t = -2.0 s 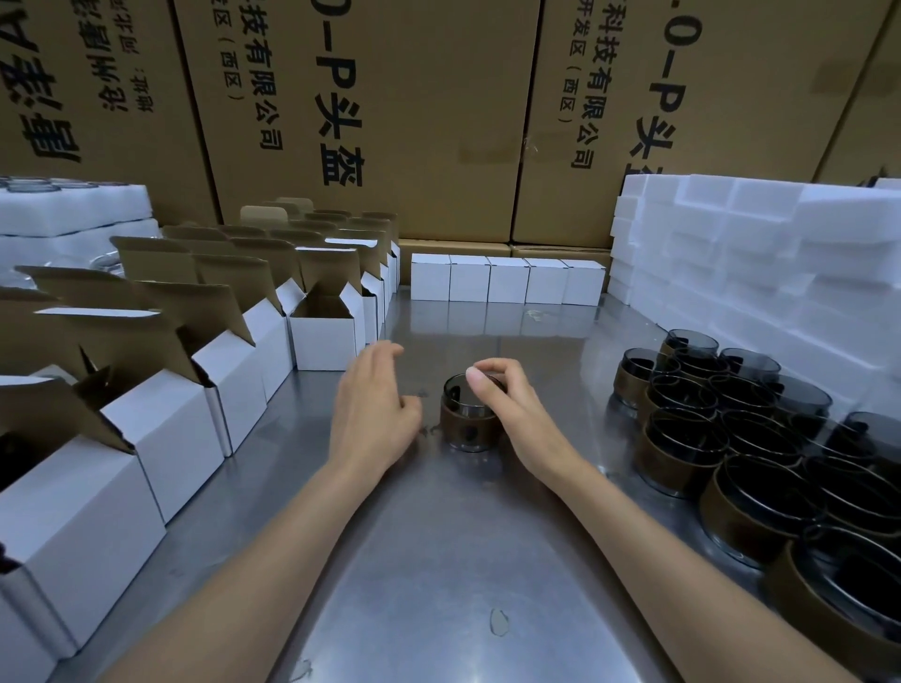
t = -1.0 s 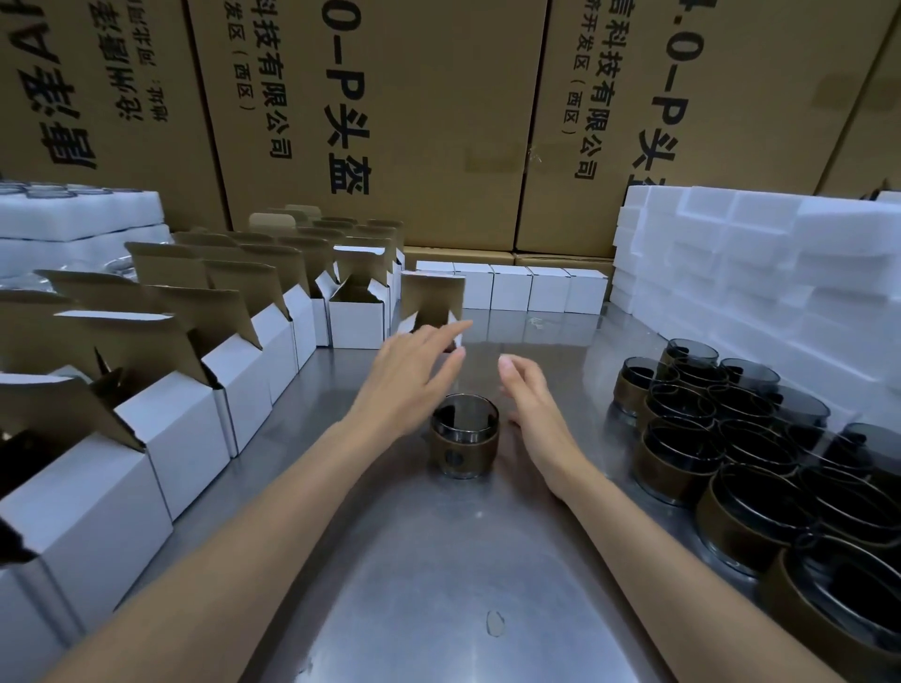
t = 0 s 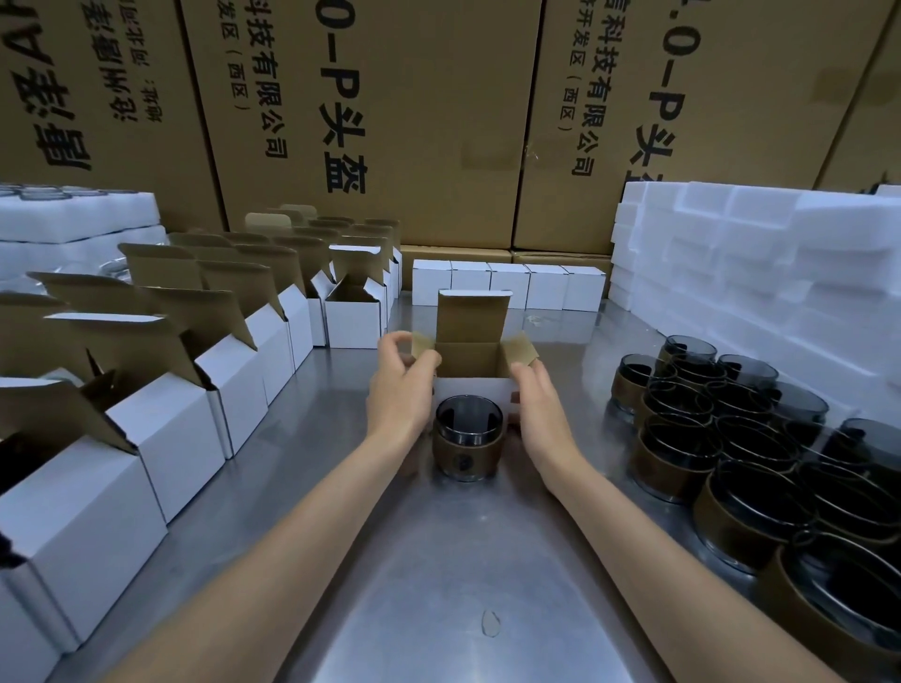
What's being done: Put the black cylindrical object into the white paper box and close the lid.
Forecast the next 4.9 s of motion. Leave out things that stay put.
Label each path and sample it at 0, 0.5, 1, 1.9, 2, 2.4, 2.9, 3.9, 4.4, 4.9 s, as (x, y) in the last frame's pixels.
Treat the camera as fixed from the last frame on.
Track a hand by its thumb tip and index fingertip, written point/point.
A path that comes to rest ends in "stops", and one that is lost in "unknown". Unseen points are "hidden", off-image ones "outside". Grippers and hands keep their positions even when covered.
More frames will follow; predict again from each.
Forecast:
black glass cup with brown sleeve: (469, 439) (469, 439) (469, 439) (475, 441) (467, 390) (471, 336) (466, 380) hidden hidden hidden
small white paper box: (472, 380) (469, 387) (466, 387) (458, 387) (460, 401) stops
left hand: (431, 348)/(417, 332) (435, 359)/(441, 321) (439, 365)/(448, 334) (434, 339)/(444, 329) (433, 336)/(454, 336) (437, 336)/(458, 337) (438, 336)/(439, 317) (455, 352)/(464, 362) (450, 341)/(460, 358) (455, 365)/(468, 350)
right hand: (514, 359)/(499, 352) (515, 365)/(514, 339) (506, 363)/(516, 338) (465, 419)/(473, 420) (474, 374)/(480, 376) (485, 333)/(481, 329) (511, 310)/(494, 314) (507, 372)/(490, 370) (473, 368)/(479, 358) (465, 377)/(467, 359)

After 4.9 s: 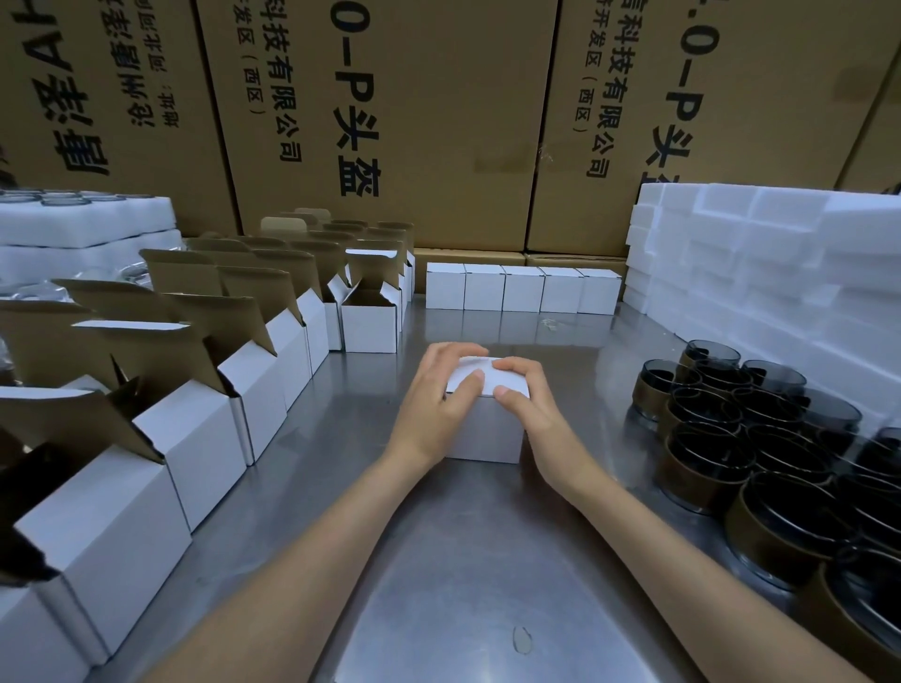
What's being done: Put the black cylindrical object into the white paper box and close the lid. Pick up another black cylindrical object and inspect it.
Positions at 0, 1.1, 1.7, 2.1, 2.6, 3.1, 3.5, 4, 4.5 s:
small white paper box: (487, 411) (480, 337) (451, 299) stops
left hand: (477, 372)/(489, 356) (452, 353)/(448, 343) (441, 325)/(440, 310) (442, 323)/(435, 309) (444, 326)/(428, 304) (440, 340)/(429, 318) (449, 363)/(449, 356) (456, 402)/(454, 384) (456, 401)/(457, 384)
right hand: (488, 384)/(489, 365) (493, 347)/(508, 338) (474, 313)/(474, 308) (472, 318)/(469, 315) (473, 320)/(468, 312) (480, 333)/(476, 332) (492, 365)/(486, 361) (524, 393)/(528, 372) (566, 379)/(602, 365)

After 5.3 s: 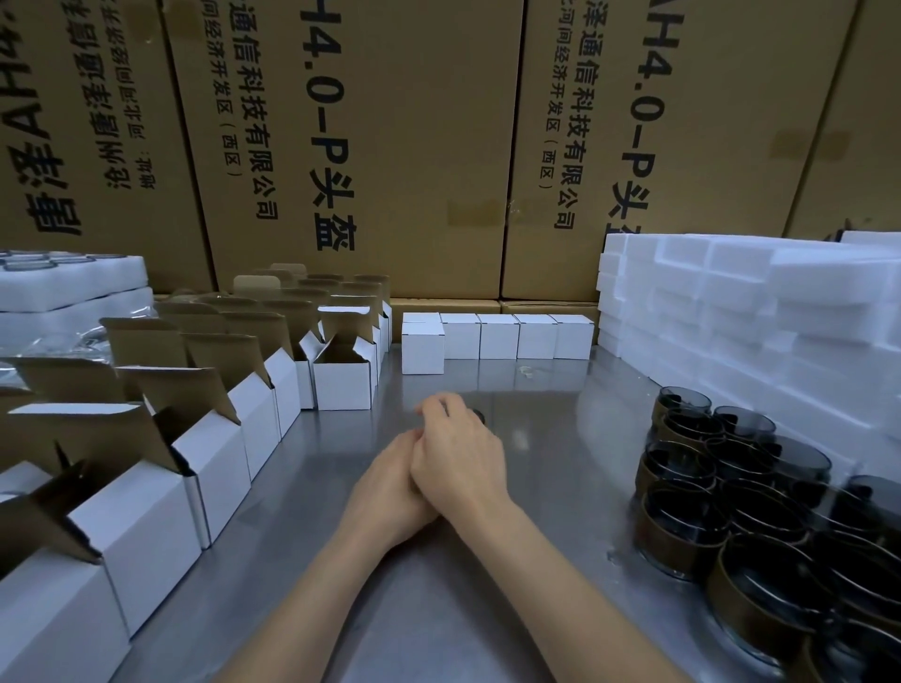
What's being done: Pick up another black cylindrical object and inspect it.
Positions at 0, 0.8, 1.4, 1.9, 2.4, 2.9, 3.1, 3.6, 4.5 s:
black glass cup with brown sleeve: (465, 427) (443, 441) (444, 443) (423, 432) (421, 434) (433, 425) stops
left hand: (455, 474)/(452, 456) (453, 480)/(440, 428) (448, 481)/(440, 411) (426, 463)/(416, 404) (442, 458)/(405, 413) (459, 449)/(424, 395) (458, 448)/(430, 415) (439, 425)/(428, 447) (426, 456)/(424, 385)
right hand: (431, 427)/(421, 403) (421, 458)/(445, 418) (435, 472)/(432, 416) (423, 469)/(422, 405) (431, 470)/(415, 400) (446, 408)/(439, 406) (453, 395)/(436, 418) (446, 401)/(432, 436) (410, 447)/(442, 386)

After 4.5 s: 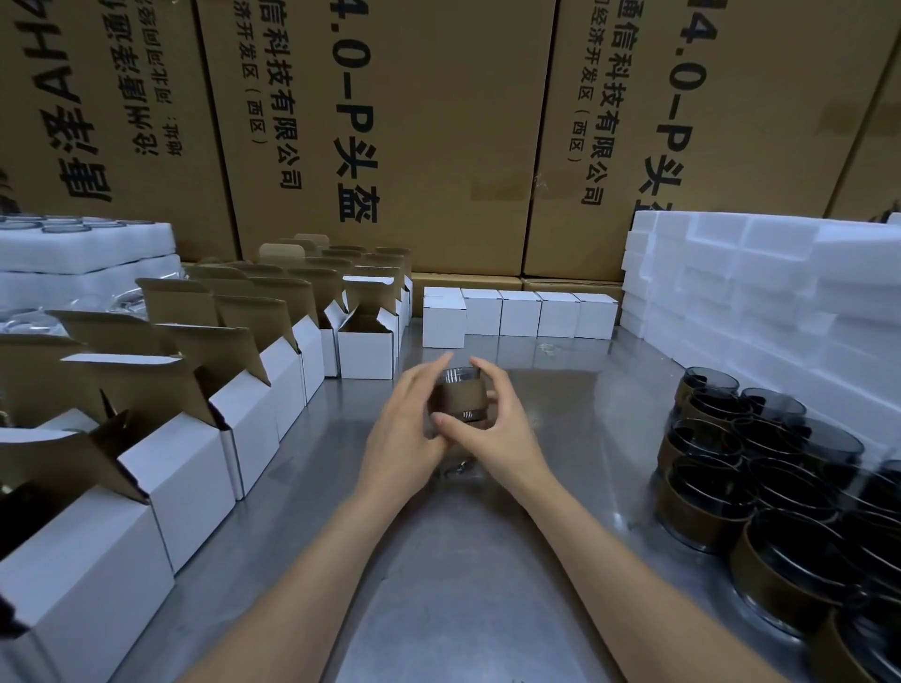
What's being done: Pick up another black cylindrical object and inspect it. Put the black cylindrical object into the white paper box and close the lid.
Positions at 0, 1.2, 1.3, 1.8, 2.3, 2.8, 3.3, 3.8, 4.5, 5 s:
black glass cup with brown sleeve: (460, 396) (459, 396) (464, 397) (472, 398) (464, 408) (464, 428) (466, 443) stops
small white paper box: (367, 345) (367, 345) (367, 345) (367, 345) (367, 345) (367, 345) (369, 333) (416, 341) (457, 381) (463, 401)
left hand: (449, 424)/(449, 354) (473, 421)/(441, 355) (474, 425)/(448, 355) (459, 431)/(454, 360) (461, 439)/(460, 389) (416, 419)/(445, 385) (417, 354)/(401, 324) (461, 346)/(454, 348) (459, 367)/(441, 333) (422, 371)/(444, 341)
right hand: (434, 414)/(467, 356) (472, 370)/(446, 389) (461, 380)/(461, 386) (438, 416)/(482, 367) (450, 433)/(478, 372) (438, 404)/(462, 381) (473, 374)/(456, 397) (492, 371)/(474, 386) (466, 380)/(498, 357) (500, 375)/(487, 367)

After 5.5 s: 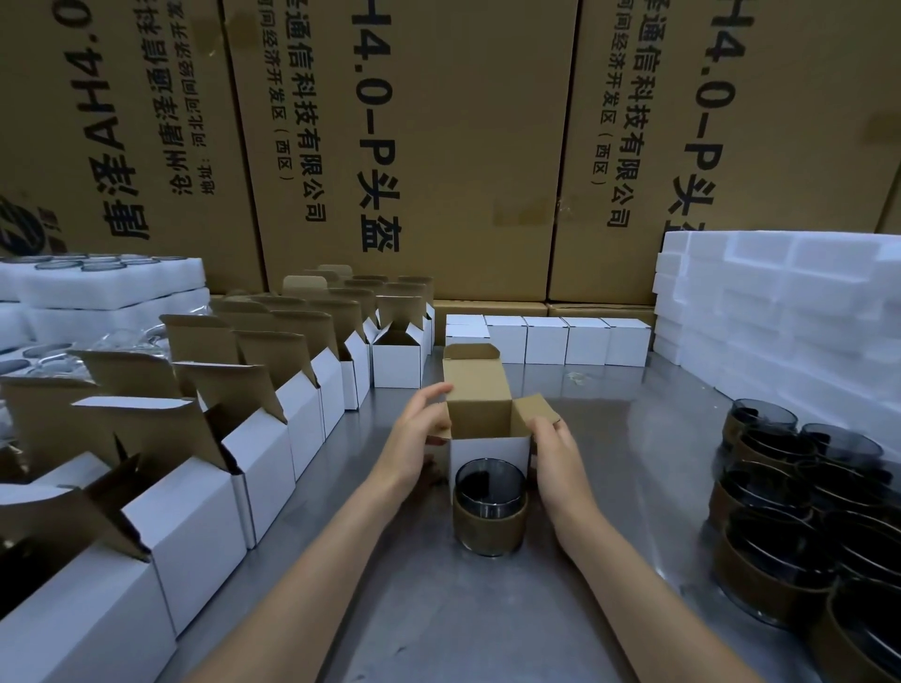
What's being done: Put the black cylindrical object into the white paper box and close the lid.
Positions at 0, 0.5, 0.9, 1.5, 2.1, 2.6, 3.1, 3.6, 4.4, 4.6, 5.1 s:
black glass cup with brown sleeve: (490, 507) (490, 507) (489, 511) (500, 393) (491, 434) hidden hidden hidden hidden hidden hidden
small white paper box: (489, 441) (492, 438) (486, 421) (493, 456) (493, 463) (491, 467) (491, 466) (487, 456) stops
left hand: (452, 416)/(466, 387) (457, 411)/(463, 381) (466, 410)/(459, 375) (461, 411)/(466, 375) (447, 383)/(467, 371) (471, 421)/(479, 405) (459, 399)/(484, 412) (487, 415)/(483, 402) (473, 406)/(480, 405) (474, 410)/(484, 408) (471, 407)/(483, 397)
right hand: (528, 419)/(511, 416) (501, 374)/(518, 358) (455, 506)/(469, 495) (497, 376)/(488, 376) (550, 364)/(527, 356) (510, 421)/(504, 404) (531, 396)/(501, 408) (513, 409)/(506, 419) (508, 415)/(521, 441) (522, 398)/(532, 446) (501, 417)/(514, 395)

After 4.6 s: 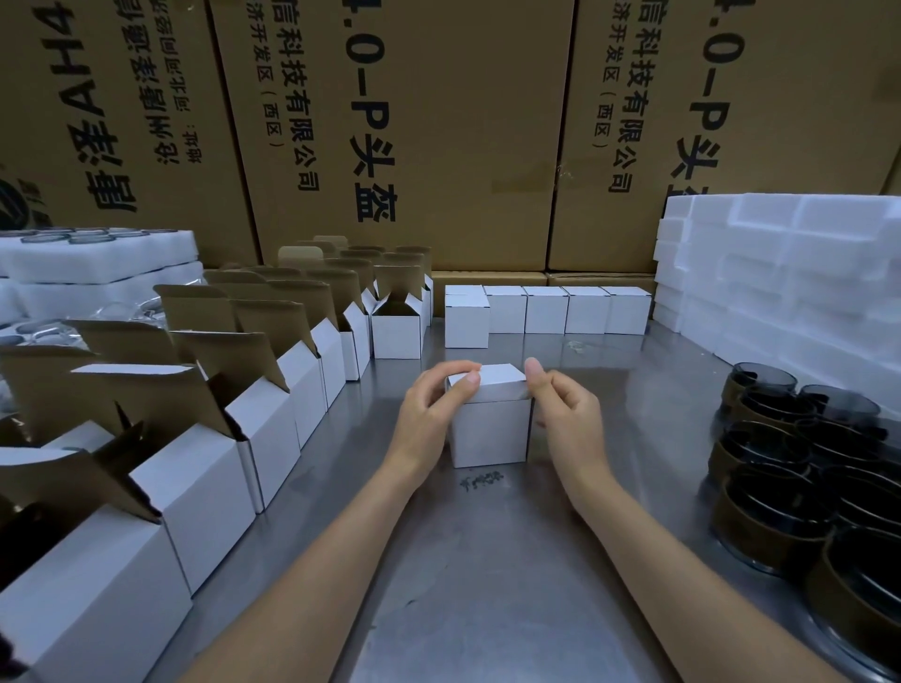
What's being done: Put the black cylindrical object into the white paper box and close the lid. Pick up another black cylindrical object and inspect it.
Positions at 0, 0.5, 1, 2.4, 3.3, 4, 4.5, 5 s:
small white paper box: (490, 417) (491, 415) (492, 401) (507, 322) (514, 318) stops
black glass cup with brown sleeve: (760, 384) (760, 384) (760, 384) (760, 384) (760, 384) (760, 384) (753, 389) (636, 376)
left hand: (477, 376)/(486, 374) (474, 373)/(485, 364) (470, 370)/(475, 345) (470, 344)/(445, 307) (481, 365)/(471, 334) (491, 427)/(511, 416) (500, 423)/(514, 416) (501, 423)/(515, 419)
right hand: (524, 363)/(535, 410) (504, 382)/(517, 360) (481, 399)/(496, 381) (528, 328)/(525, 298) (544, 364)/(548, 359) (586, 391)/(578, 369) (724, 392)/(740, 368) (602, 377)/(614, 355)

